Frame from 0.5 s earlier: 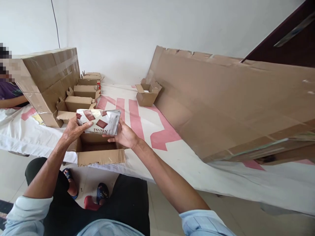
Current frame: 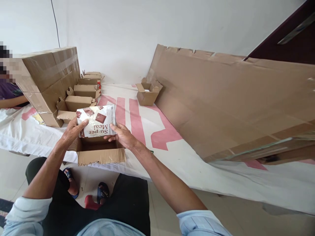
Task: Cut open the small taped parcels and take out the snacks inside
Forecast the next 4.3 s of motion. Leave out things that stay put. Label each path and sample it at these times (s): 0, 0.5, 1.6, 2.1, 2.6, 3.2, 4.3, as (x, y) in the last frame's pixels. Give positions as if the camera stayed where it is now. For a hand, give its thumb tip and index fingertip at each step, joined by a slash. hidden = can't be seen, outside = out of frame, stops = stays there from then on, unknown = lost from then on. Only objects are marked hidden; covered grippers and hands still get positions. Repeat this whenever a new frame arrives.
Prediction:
white Super Meal snack pouch: (96, 121) (95, 127) (97, 116) (96, 105) (95, 111) (96, 109) (121, 119)
right hand: (106, 123)/(106, 126) (102, 107)/(104, 115) (101, 115)/(104, 116) (104, 106)/(105, 106) (102, 112)/(104, 112) (102, 111)/(104, 109) (125, 124)/(124, 123)

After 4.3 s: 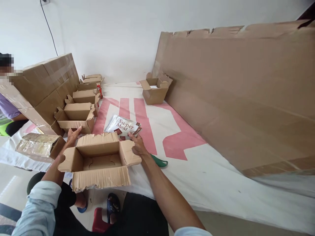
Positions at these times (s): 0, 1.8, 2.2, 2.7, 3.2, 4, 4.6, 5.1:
white Super Meal snack pouch: (123, 127) (119, 126) (114, 129) (112, 129) (87, 120) (86, 117) stops
empty open cardboard box: (76, 118) (86, 104) (86, 104) (86, 104) (86, 104) (90, 101) (94, 100) (99, 102)
left hand: (84, 125)/(79, 126) (91, 121)/(87, 119) (97, 125)/(98, 118) (103, 129)/(103, 130) (84, 121)/(83, 121) (81, 116)/(81, 116) (80, 114)/(82, 112) (82, 115)/(84, 98)
right hand: (128, 132)/(127, 130) (123, 133)/(123, 129) (118, 136)/(119, 132) (116, 138)/(114, 133) (115, 139)/(115, 133) (116, 140)/(114, 134) stops

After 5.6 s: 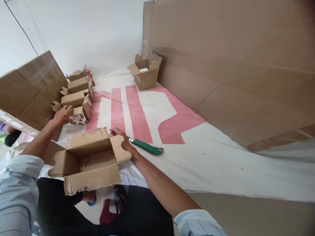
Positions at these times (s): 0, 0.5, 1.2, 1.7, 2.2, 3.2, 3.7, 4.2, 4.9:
open cardboard box with torn taped flaps: (90, 161) (90, 161) (67, 123) (68, 122) (68, 120) (68, 120) (66, 123) (66, 126) (66, 126)
small tape-wrapped cardboard parcel: (24, 148) (24, 148) (24, 148) (24, 148) (24, 148) (24, 148) (24, 148) (38, 160) (55, 164)
left hand: (75, 122)/(73, 108) (93, 175)/(94, 163) (67, 133)/(70, 132) (66, 129)/(67, 127) (68, 128)/(67, 126) (67, 130)/(69, 122) (50, 132)/(52, 131) (28, 148)/(25, 156) (49, 154)/(47, 154)

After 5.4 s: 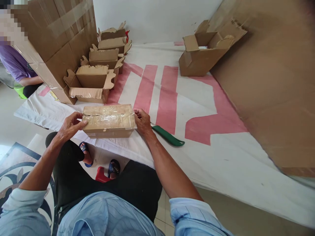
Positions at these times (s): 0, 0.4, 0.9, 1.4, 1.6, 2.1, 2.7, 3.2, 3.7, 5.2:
small tape-wrapped cardboard parcel: (109, 121) (111, 120) (112, 121) (109, 121) (109, 122) (108, 124) (107, 124) (105, 122) (105, 124) (104, 128)
green utility knife: (168, 136) (168, 136) (168, 136) (168, 136) (168, 136) (168, 136) (168, 136) (157, 127) (159, 126) (104, 114)
left hand: (88, 122)/(84, 120) (89, 122)/(85, 115) (90, 121)/(88, 113) (91, 123)/(93, 114) (90, 126)/(92, 115) (85, 124)/(90, 118) (90, 128)/(92, 116) (90, 124)/(92, 112) (90, 127)/(91, 117) (91, 129)/(95, 121)
right hand: (132, 113)/(131, 112) (133, 114)/(132, 113) (133, 115)/(133, 116) (127, 118)/(126, 118) (127, 119)/(126, 119) (127, 120)/(127, 122) (127, 120)/(128, 122) (159, 122)/(160, 119) (162, 131)/(160, 130) (110, 114)/(109, 118)

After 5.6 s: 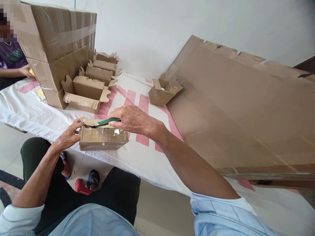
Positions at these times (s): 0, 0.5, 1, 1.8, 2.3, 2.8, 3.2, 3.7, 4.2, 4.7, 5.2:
green utility knife: (108, 121) (108, 121) (115, 123) (112, 123) (126, 126) (150, 123) (142, 139) (122, 126) (126, 125) (111, 124) (127, 131)
right hand: (111, 122)/(112, 126) (110, 120)/(115, 126) (116, 123)/(121, 127) (114, 122)/(114, 125) (127, 124)/(128, 128) (151, 124)/(148, 127) (142, 139)/(139, 138) (120, 127)/(113, 125) (126, 125)/(122, 126) (112, 125)/(110, 126) (129, 129)/(120, 128)

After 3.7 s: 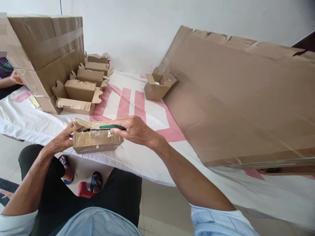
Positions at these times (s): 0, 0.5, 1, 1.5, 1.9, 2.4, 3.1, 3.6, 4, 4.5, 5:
small tape-wrapped cardboard parcel: (97, 137) (98, 137) (98, 137) (102, 138) (102, 138) (106, 140) (107, 139) stops
green utility knife: (111, 127) (117, 126) (101, 127) (119, 131) (113, 127) (118, 132) (129, 126) (133, 133) (142, 139) hidden hidden
left hand: (84, 140)/(86, 129) (84, 141)/(87, 128) (84, 141)/(86, 131) (87, 142)/(91, 133) (90, 141)/(91, 134) (90, 142)/(97, 128) (94, 143)/(98, 133) (93, 144)/(95, 138) (93, 141)/(96, 133) (97, 143)/(95, 132) (99, 149)/(96, 139)
right hand: (112, 128)/(104, 127) (118, 125)/(115, 127) (104, 127)/(103, 128) (122, 129)/(114, 129) (113, 127)/(112, 130) (122, 131)/(109, 129) (131, 127)/(125, 127) (134, 133)/(132, 135) (143, 141)/(140, 138) (125, 143)/(121, 132) (116, 142)/(111, 142)

